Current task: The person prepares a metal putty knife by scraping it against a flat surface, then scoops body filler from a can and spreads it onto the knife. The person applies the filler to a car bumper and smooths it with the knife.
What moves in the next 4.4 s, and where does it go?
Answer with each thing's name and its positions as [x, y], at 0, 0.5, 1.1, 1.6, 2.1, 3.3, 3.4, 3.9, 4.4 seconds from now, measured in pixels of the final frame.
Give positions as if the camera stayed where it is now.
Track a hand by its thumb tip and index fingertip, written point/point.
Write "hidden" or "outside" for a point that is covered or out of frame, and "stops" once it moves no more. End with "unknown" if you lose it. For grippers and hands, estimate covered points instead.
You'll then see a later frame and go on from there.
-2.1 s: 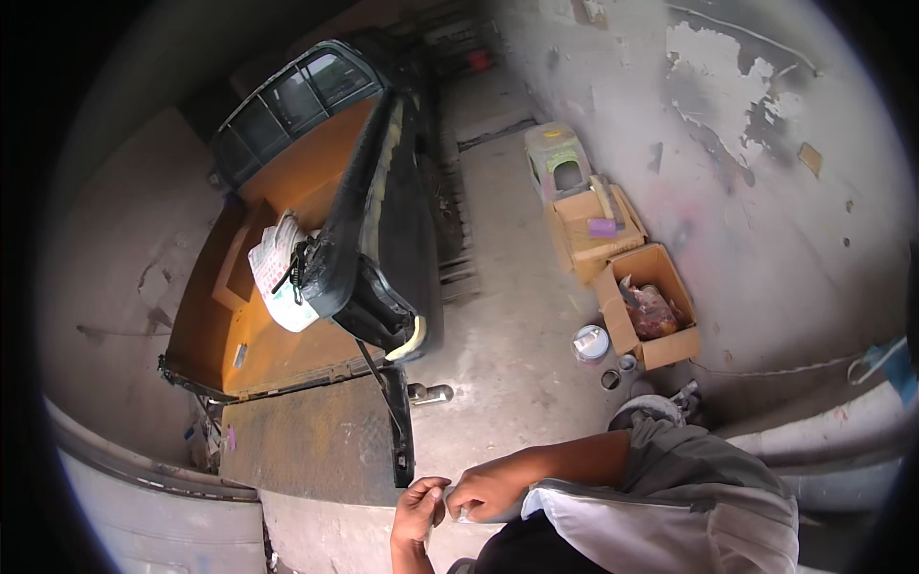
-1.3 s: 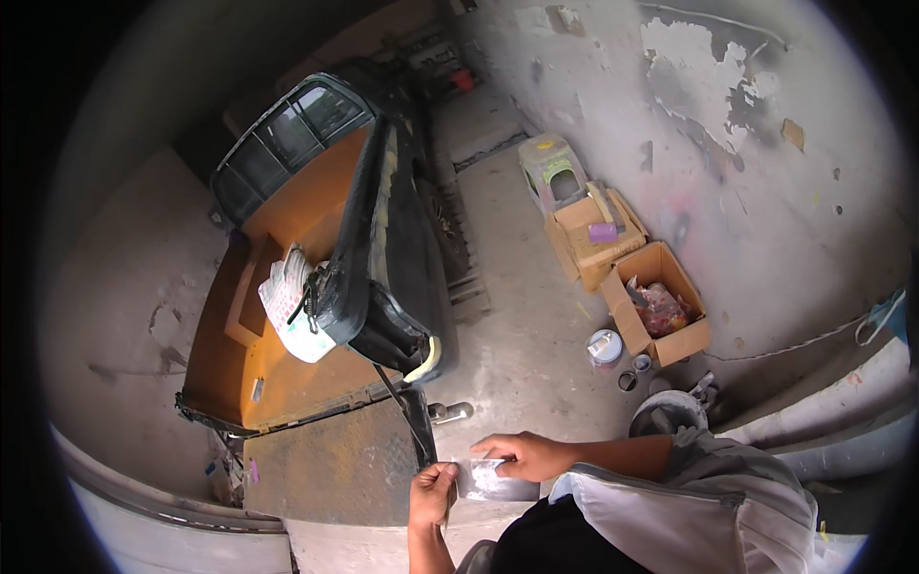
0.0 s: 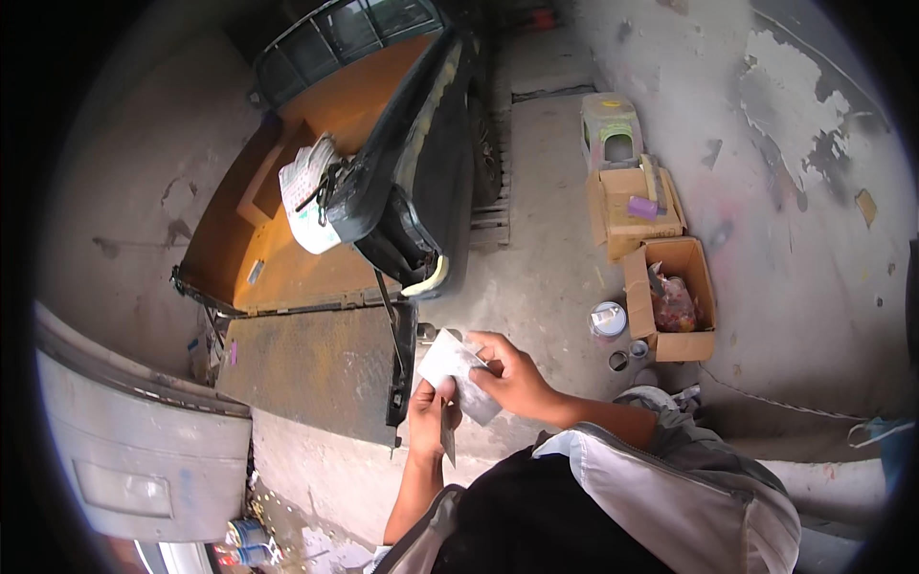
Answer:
rectangular steel putty scraper: [448, 430] [419, 362] [417, 392] [419, 403] [407, 403] [399, 399] [409, 413] [425, 428] [409, 412]
shiny rectangular steel putty scraper: [459, 376] [436, 404] [487, 384] [454, 380] [444, 387] [423, 412] [426, 378] [420, 393] [413, 412]
left hand: [446, 379]/[452, 371] [402, 371]/[403, 362] [409, 400]/[394, 381] [428, 403]/[416, 385] [415, 412]/[401, 394] [406, 411]/[392, 390] [401, 414]/[387, 392] [401, 409]/[398, 389] [358, 420]/[403, 379]
right hand: [474, 372]/[472, 336] [455, 445]/[447, 374] [478, 378]/[474, 337] [444, 380]/[443, 323] [437, 385]/[430, 335] [425, 418]/[412, 372] [422, 380]/[414, 330] [420, 398]/[412, 356] [419, 422]/[403, 380]

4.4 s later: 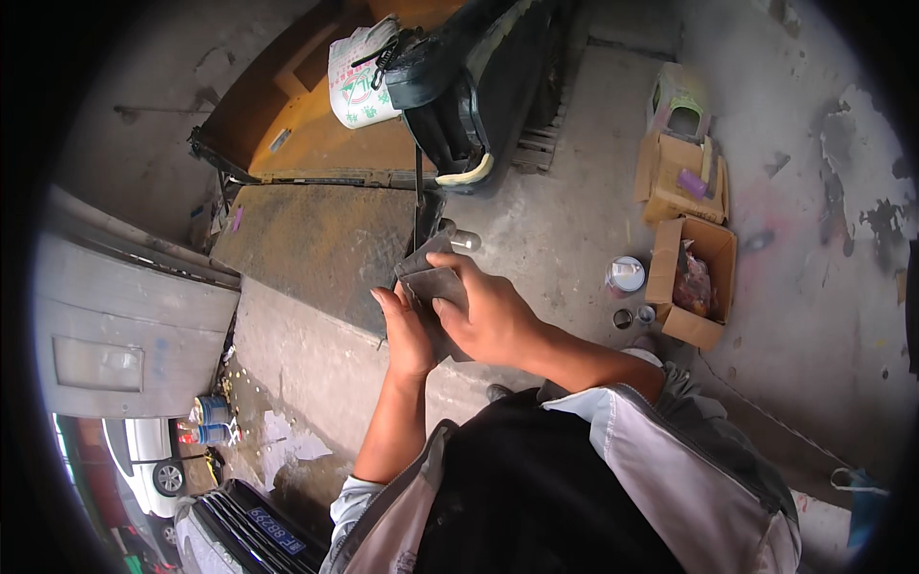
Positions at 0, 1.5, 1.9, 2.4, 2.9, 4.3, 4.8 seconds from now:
rectangular steel putty scraper: [427, 294] [420, 297] [419, 291] [420, 297] [422, 301] [407, 297] [406, 293]
shiny rectangular steel putty scraper: [438, 291] [439, 267] [432, 256] [430, 252] [422, 246] [396, 285] [403, 248]
left hand: [367, 289]/[428, 256] [356, 280]/[420, 240] [360, 279]/[425, 240] [356, 278]/[431, 242] stops
right hand: [440, 305]/[438, 251] [440, 282]/[438, 231] [436, 281]/[431, 228] [439, 279]/[434, 224] [430, 264]/[426, 210] [412, 300]/[396, 256] [415, 268]/[411, 212]

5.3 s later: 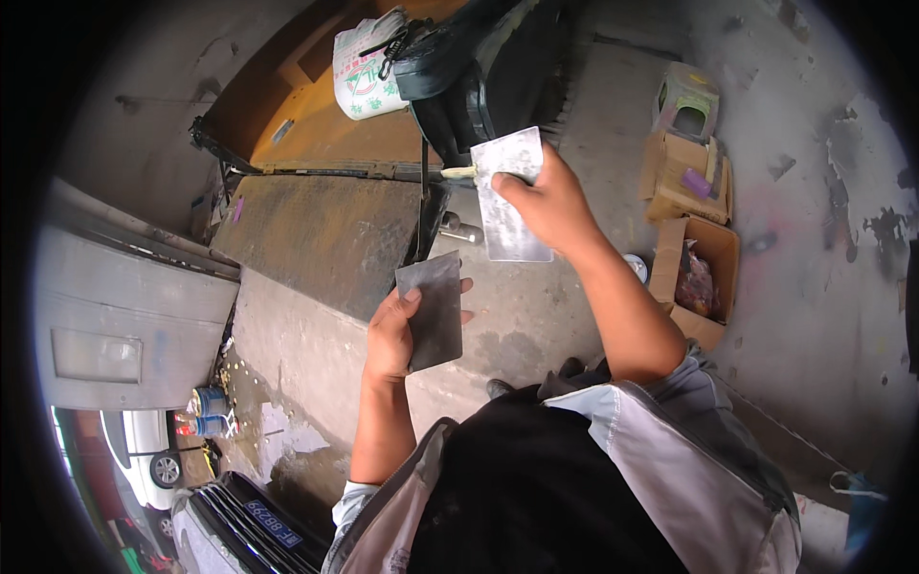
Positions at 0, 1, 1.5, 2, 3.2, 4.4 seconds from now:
rectangular steel putty scraper: [432, 310] [438, 293] [446, 305] [450, 309] [455, 318] [453, 330]
shiny rectangular steel putty scraper: [511, 197] [491, 299] [492, 261] [500, 267] [500, 290] [518, 296]
left hand: [412, 285]/[445, 268] [436, 302]/[429, 281] [440, 304]/[437, 287] [449, 308]/[447, 298] [432, 288]/[442, 277] [454, 277]/[455, 270]
right hand: [495, 178]/[506, 152] [478, 273]/[491, 239] [482, 234]/[492, 214] [488, 241]/[500, 217] [480, 275]/[493, 218] [502, 292]/[515, 218]

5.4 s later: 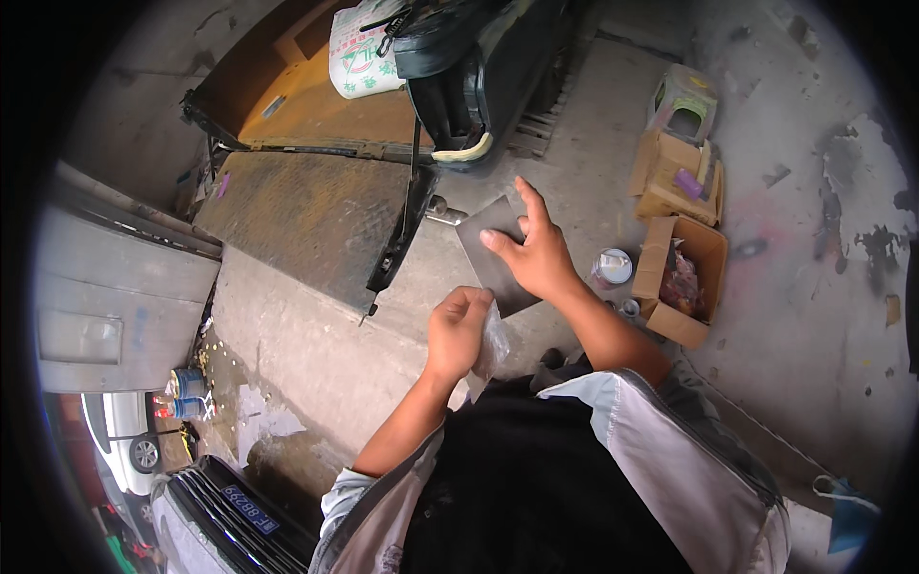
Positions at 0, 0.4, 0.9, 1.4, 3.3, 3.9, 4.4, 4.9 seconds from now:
rectangular steel putty scraper: [490, 344] [468, 332] [477, 329] [446, 319] [446, 288] [448, 308] [461, 304] [445, 326]
shiny rectangular steel putty scraper: [500, 255] [526, 271] [496, 293] [488, 322] [501, 289] [492, 265] [506, 271] [518, 252]
left hand: [485, 294]/[492, 303] [450, 274]/[445, 276] [462, 277]/[451, 282] [412, 267]/[406, 279] [453, 292]/[453, 271] [461, 299]/[451, 265] [467, 302]/[459, 273] [443, 299]/[441, 292]
right hand: [485, 237]/[522, 182] [520, 257]/[526, 190] [496, 300]/[490, 254] [492, 327]/[483, 287] [501, 292]/[489, 257] [496, 276]/[479, 251] [503, 267]/[491, 241] [508, 249]/[508, 222]

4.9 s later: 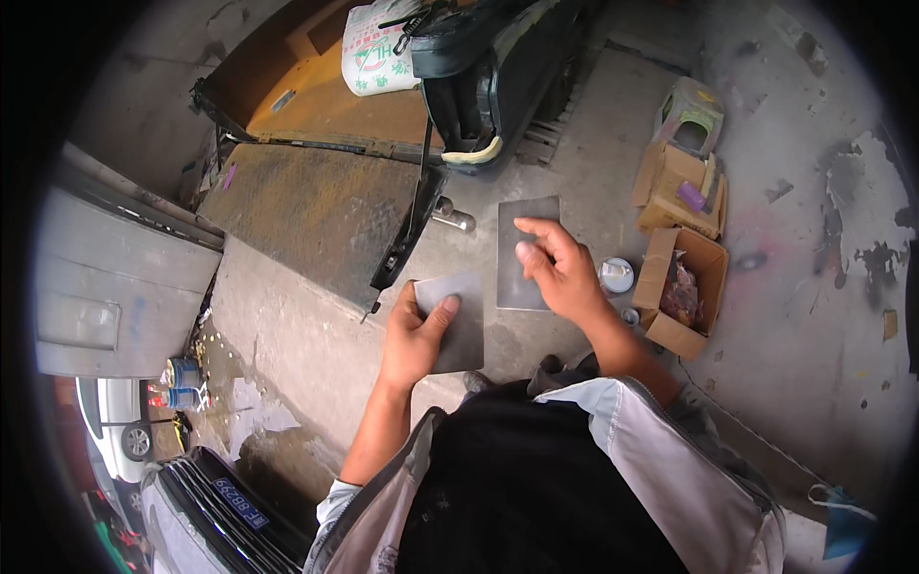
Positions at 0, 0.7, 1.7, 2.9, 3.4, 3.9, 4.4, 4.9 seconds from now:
rectangular steel putty scraper: [451, 324] [447, 330] [452, 325] [427, 345] [401, 325] [418, 307] [428, 303] [422, 307]
shiny rectangular steel putty scraper: [527, 254] [511, 274] [519, 280] [472, 294] [488, 278] [474, 286] [483, 278] [462, 269]
left hand: [451, 297]/[448, 291] [436, 304]/[438, 311] [436, 297]/[439, 312] [423, 317]/[421, 317] [354, 294]/[419, 270] [396, 299]/[411, 274] [414, 300]/[414, 276] [433, 298]/[430, 274]
right hand: [517, 251]/[518, 224] [509, 287]/[496, 258] [514, 282]/[505, 256] [466, 319]/[452, 288] [495, 289]/[476, 251] [487, 288]/[471, 242] [495, 277]/[515, 214] [481, 270]/[480, 215]

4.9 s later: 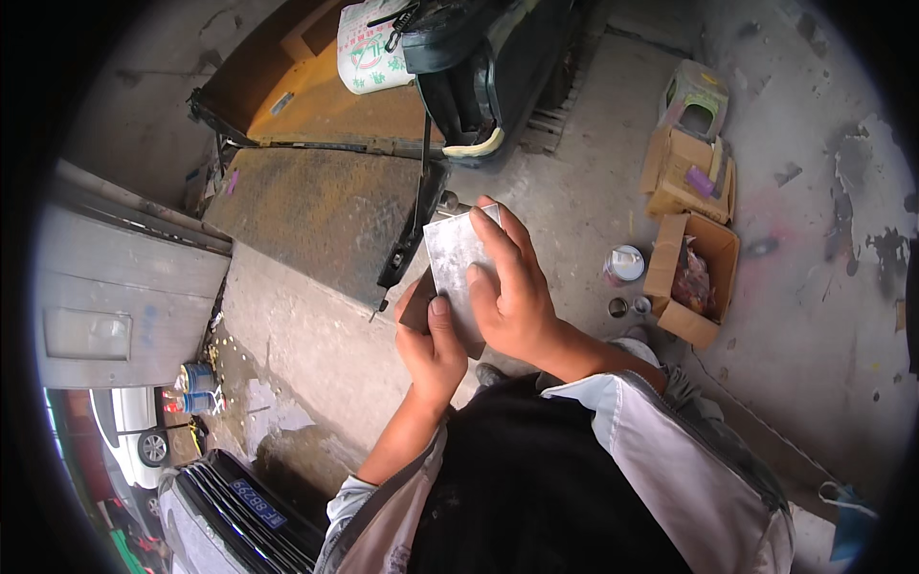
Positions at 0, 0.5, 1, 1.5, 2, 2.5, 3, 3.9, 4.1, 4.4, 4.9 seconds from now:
rectangular steel putty scraper: [425, 309] [424, 301] [421, 307] [412, 297] [410, 292] [407, 290] [403, 287] [407, 283] [408, 291] [417, 294] [432, 304]
shiny rectangular steel putty scraper: [462, 270] [472, 279] [455, 269] [451, 285] [438, 296] [444, 292] [453, 284] [438, 305] [455, 293] [472, 287] [467, 273]
left hand: [435, 299]/[432, 275] [430, 301]/[428, 272] [425, 300]/[420, 270] [412, 296]/[413, 266] [400, 295]/[410, 263] [399, 298]/[408, 265] [403, 295]/[410, 262] [402, 307]/[412, 270] [398, 306]/[408, 272] [403, 298]/[412, 264] [432, 304]/[425, 275]
right hand: [483, 270]/[478, 214] [487, 273]/[479, 224] [477, 269]/[463, 216] [477, 279]/[458, 235] [464, 299]/[447, 266] [465, 294]/[447, 258] [474, 289]/[454, 248] [458, 316]/[428, 288] [461, 308]/[430, 277] [486, 291]/[467, 243] [487, 277]/[471, 226]

